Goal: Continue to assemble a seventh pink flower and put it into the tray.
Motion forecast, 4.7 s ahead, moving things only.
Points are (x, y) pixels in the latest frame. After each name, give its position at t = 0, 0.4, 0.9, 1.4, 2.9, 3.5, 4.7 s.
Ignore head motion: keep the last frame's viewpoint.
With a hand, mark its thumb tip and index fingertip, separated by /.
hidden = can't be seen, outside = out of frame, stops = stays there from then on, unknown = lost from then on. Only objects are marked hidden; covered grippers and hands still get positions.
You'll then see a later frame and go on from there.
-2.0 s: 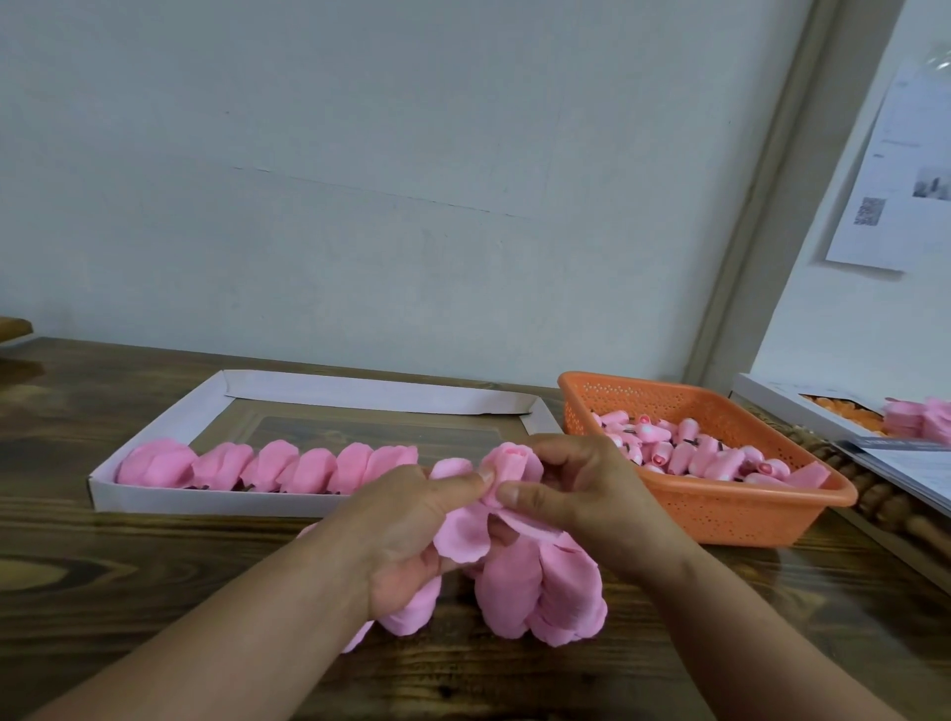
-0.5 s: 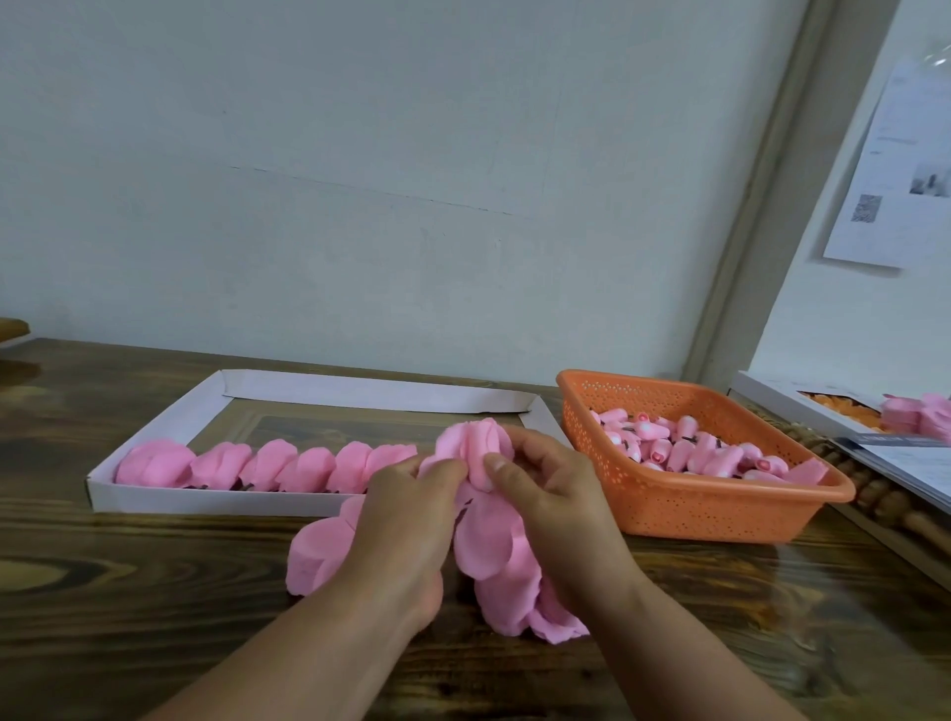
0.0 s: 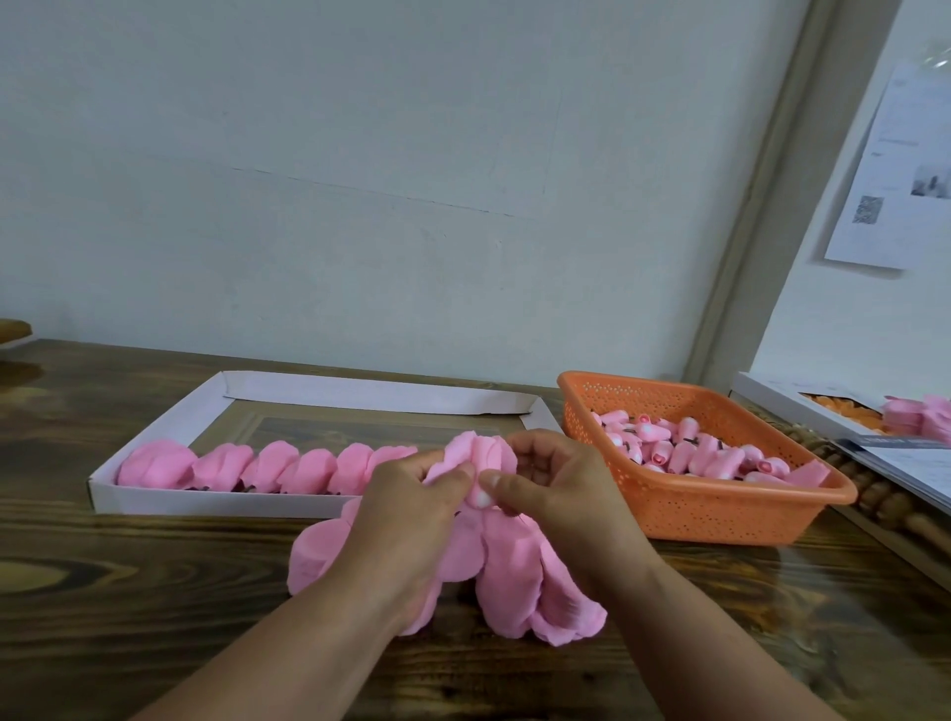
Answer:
left hand: (465, 459)/(495, 468) (475, 464)/(500, 467) (465, 461)/(501, 470) (481, 491)/(512, 507) (496, 494)/(498, 448) (476, 501)/(495, 486) (453, 475)/(480, 489)
right hand: (481, 480)/(479, 453) (486, 485)/(488, 440) (480, 485)/(468, 460) (479, 496)/(470, 439) (488, 475)/(479, 477) (502, 442)/(494, 448) (476, 461)/(475, 464)

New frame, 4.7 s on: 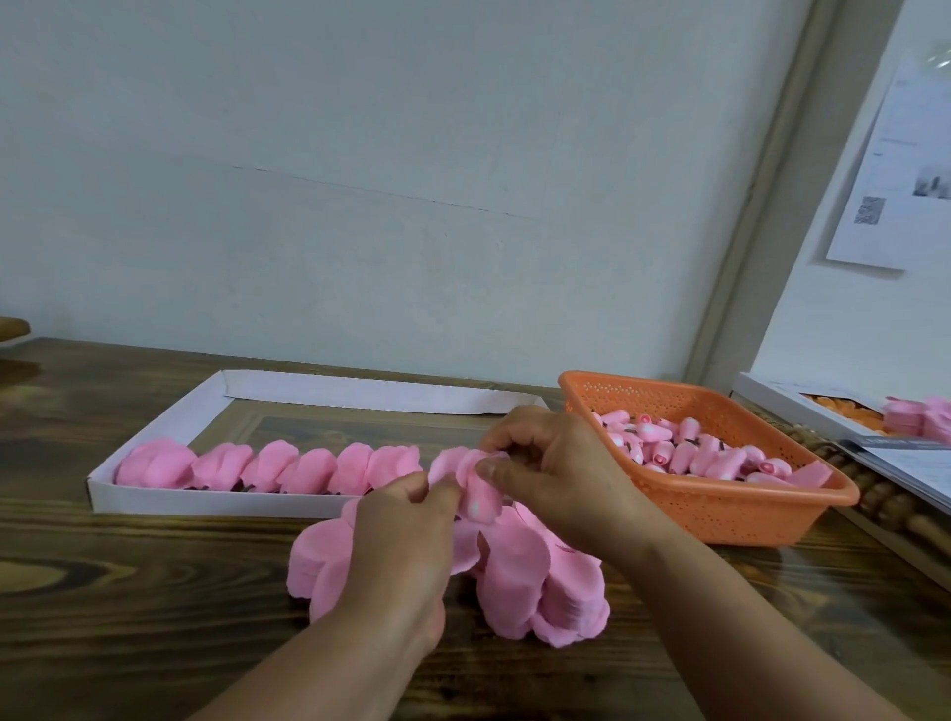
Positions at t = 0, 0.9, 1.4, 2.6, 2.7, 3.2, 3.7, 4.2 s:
partly assembled pink rose bud: (477, 488) (493, 506) (493, 500) (479, 483) (476, 485) (476, 490) (480, 480) (486, 475)
left hand: (455, 475)/(482, 489) (484, 499)/(509, 528) (490, 502)/(505, 493) (451, 482)/(475, 486) (443, 484)/(463, 509) (461, 469)/(499, 492) (498, 493)/(523, 492) (499, 477)/(496, 461)
right hand: (478, 461)/(477, 464) (483, 481)/(473, 463) (485, 474)/(499, 477) (495, 449)/(500, 461) (491, 452)/(497, 460) (483, 466)/(483, 473) (489, 461)/(487, 452) (495, 453)/(507, 458)

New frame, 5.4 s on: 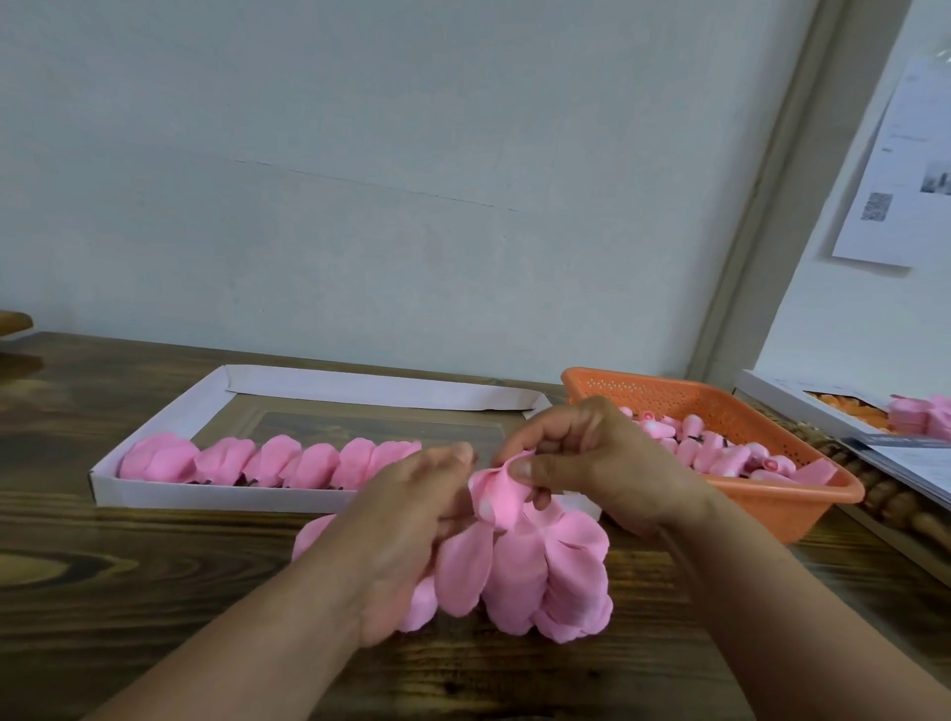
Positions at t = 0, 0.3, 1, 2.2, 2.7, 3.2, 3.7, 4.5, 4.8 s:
partly assembled pink rose bud: (501, 495) (509, 503) (519, 532) (519, 522) (521, 530) (519, 543) (514, 548) (504, 528) (511, 529)
left hand: (473, 455)/(501, 468) (514, 509)/(544, 515) (531, 526)/(547, 535) (535, 575)/(547, 575) (529, 539)/(551, 556) (524, 541)/(539, 562) (508, 540)/(531, 559) (502, 540)/(527, 544) (499, 537)/(519, 559)
right hand: (510, 473)/(499, 468) (518, 472)/(503, 470) (520, 498)/(497, 492) (535, 495)/(518, 486) (527, 509)/(503, 502) (524, 523)/(498, 510) (511, 516)/(488, 511) (508, 559)/(532, 561) (526, 521)/(530, 538)

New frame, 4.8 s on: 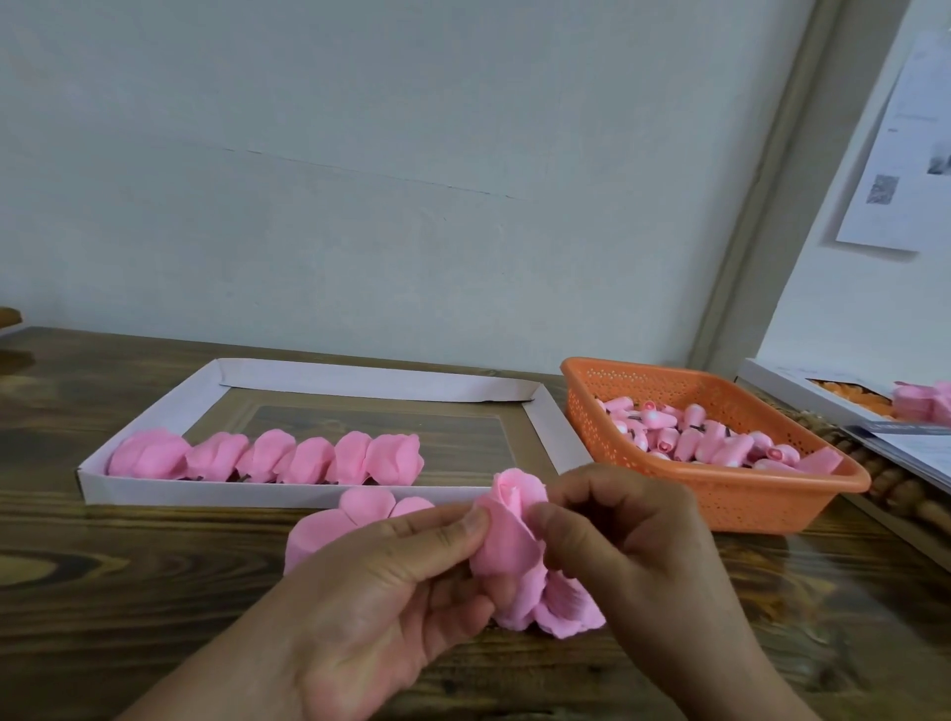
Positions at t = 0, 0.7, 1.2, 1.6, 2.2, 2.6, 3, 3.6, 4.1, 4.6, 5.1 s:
partly assembled pink rose bud: (508, 525) (506, 504) (507, 491) (493, 491) (487, 491) (491, 496) (489, 498) (473, 479) (469, 475) (466, 475) (453, 462)
left hand: (496, 534)/(517, 557) (499, 524)/(528, 520) (502, 495)/(532, 503) (502, 497)/(522, 512) (498, 498)/(517, 506) (499, 504)/(518, 500) (500, 503)/(521, 501) (497, 487)/(490, 485) (505, 456)/(536, 460) (492, 432)/(554, 467) (479, 419)/(511, 483)
right hand: (524, 516)/(528, 534) (521, 497)/(520, 510) (541, 486)/(512, 491) (500, 462)/(514, 491) (510, 479)/(507, 498) (503, 478)/(500, 492) (513, 472)/(519, 503) (466, 507)/(483, 504) (451, 505)/(462, 488) (471, 484)/(454, 462) (454, 506)/(450, 486)

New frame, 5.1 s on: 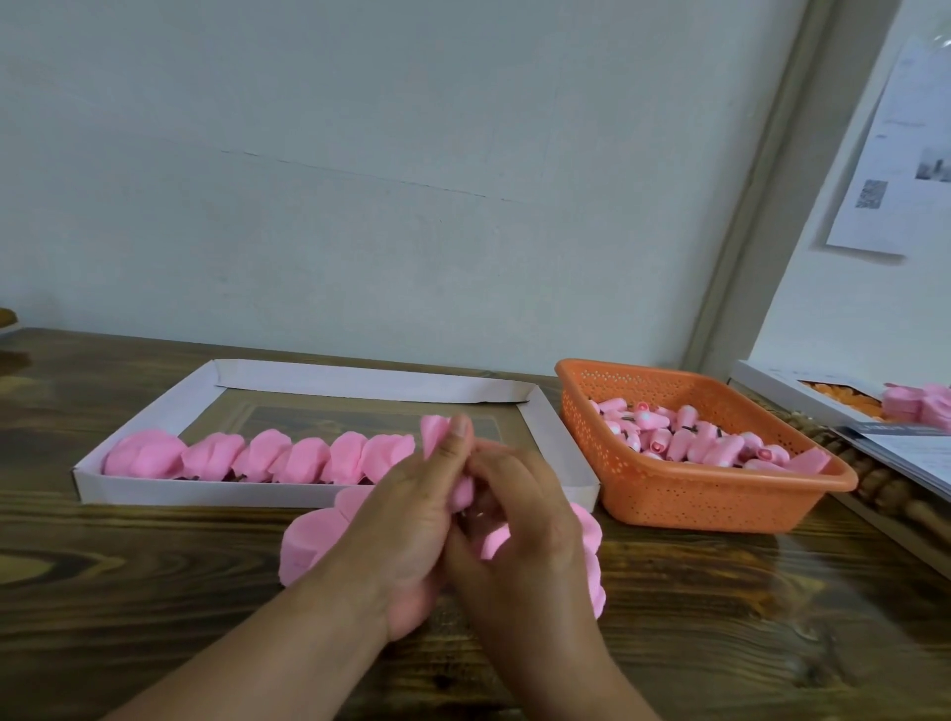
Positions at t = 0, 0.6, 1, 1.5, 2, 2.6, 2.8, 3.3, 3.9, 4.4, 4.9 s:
partly assembled pink rose bud: (446, 461) (434, 462) (447, 464) (439, 434) (436, 440) (457, 475) (465, 452) (454, 429) (536, 454) stops
left hand: (472, 418)/(502, 481) (514, 446)/(530, 444) (510, 440)/(528, 446) (478, 409)/(512, 401) (483, 423)/(509, 374) (514, 501)/(479, 383) (522, 505)/(458, 362) (520, 465)/(467, 351) (487, 497)/(497, 509) (491, 477)/(490, 485) (500, 464)/(497, 479)
right hand: (447, 504)/(443, 484) (458, 514)/(445, 499) (452, 519)/(443, 470) (434, 496)/(436, 472) (433, 490)/(434, 443) (438, 504)/(446, 488) (435, 468)/(446, 466) (441, 413)/(452, 435) (548, 426)/(548, 445) stops

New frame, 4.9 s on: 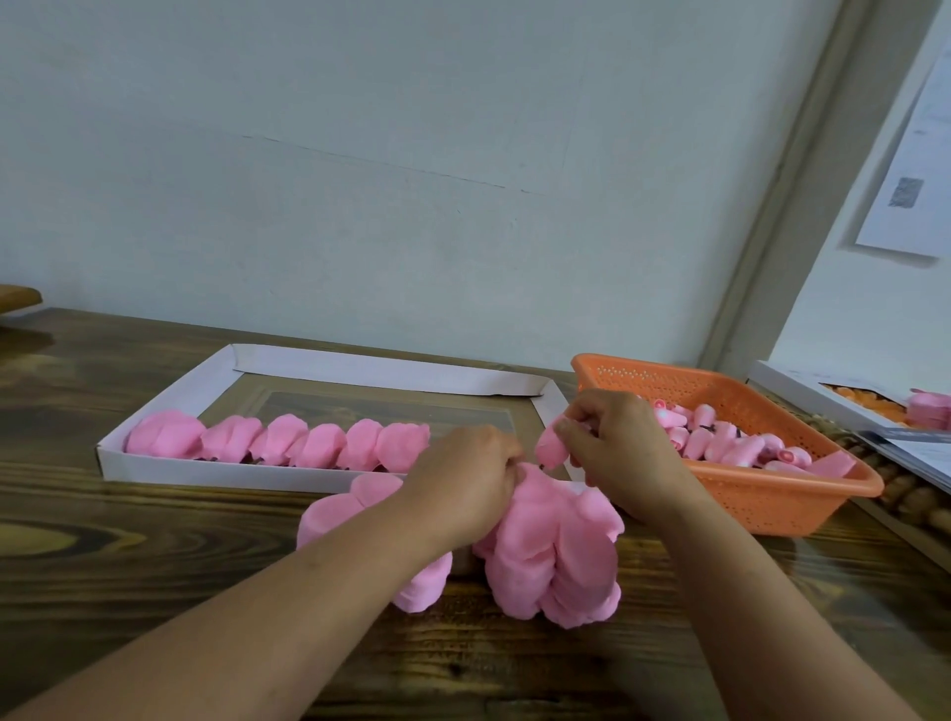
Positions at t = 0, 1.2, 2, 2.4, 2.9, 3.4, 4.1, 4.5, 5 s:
partly assembled pink rose bud: (553, 444) (553, 412) (531, 432) (536, 422) (519, 434) (514, 476) (515, 475) (508, 470) (504, 472)
pink five-lobed petal sheet: (547, 502) (511, 454) (510, 465) (503, 466) (507, 469) (512, 493) (512, 496) (501, 483) (495, 489)
left hand: (517, 457)/(513, 472) (478, 408)/(507, 420) (501, 445)/(512, 443) (496, 437)/(499, 446) (496, 434)/(503, 441) (504, 450)/(521, 460) (492, 458)/(507, 461) (469, 447)/(480, 449) (498, 463)/(501, 468)
right hand: (566, 419)/(561, 436) (567, 383)/(574, 408) (538, 403)/(544, 424) (544, 394)/(550, 419) (530, 402)/(540, 425) (508, 448)/(519, 468) (517, 454)/(532, 451) (503, 452)/(505, 452) (509, 456)/(514, 464)

